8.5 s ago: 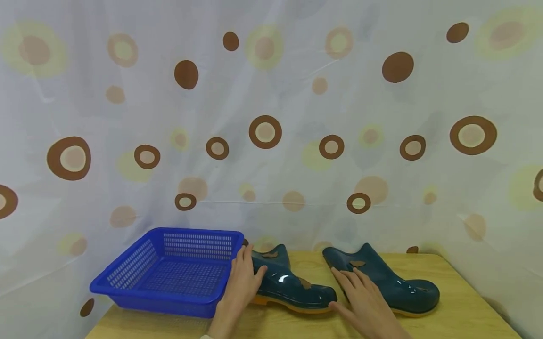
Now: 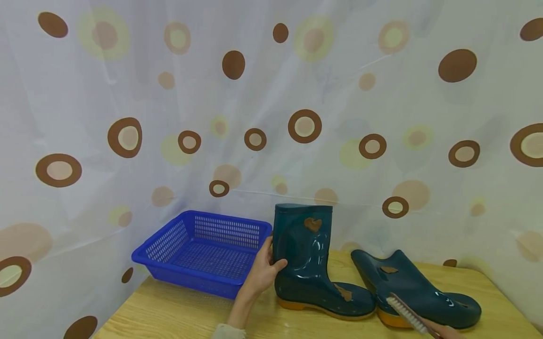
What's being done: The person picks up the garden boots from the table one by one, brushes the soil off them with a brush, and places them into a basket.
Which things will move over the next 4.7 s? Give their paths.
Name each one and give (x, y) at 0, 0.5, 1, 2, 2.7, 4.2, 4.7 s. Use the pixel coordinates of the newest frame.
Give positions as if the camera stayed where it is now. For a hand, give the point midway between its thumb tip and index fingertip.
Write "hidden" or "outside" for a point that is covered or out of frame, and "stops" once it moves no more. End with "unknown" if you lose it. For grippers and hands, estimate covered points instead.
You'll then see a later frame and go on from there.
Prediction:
pink scrubbing brush: hidden (395, 300) (388, 289) (370, 271) (358, 256) stops

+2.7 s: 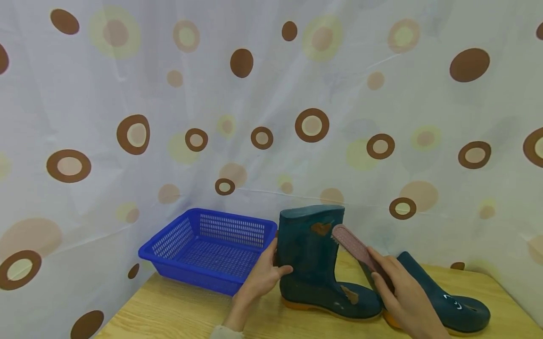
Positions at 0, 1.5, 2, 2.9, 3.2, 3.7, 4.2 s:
pink scrubbing brush: (365, 257) (364, 258) (364, 258) (360, 258) (357, 258) (350, 266) (351, 265)
right hand: (371, 255) (369, 256) (369, 257) (365, 256) (362, 258) (355, 263) (356, 264)

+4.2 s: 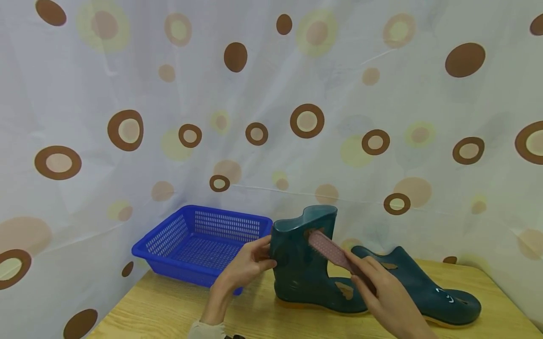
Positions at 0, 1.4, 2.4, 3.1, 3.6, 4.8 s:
right hand: (350, 259) (350, 259) (353, 257) (352, 262) (354, 257) (361, 256)

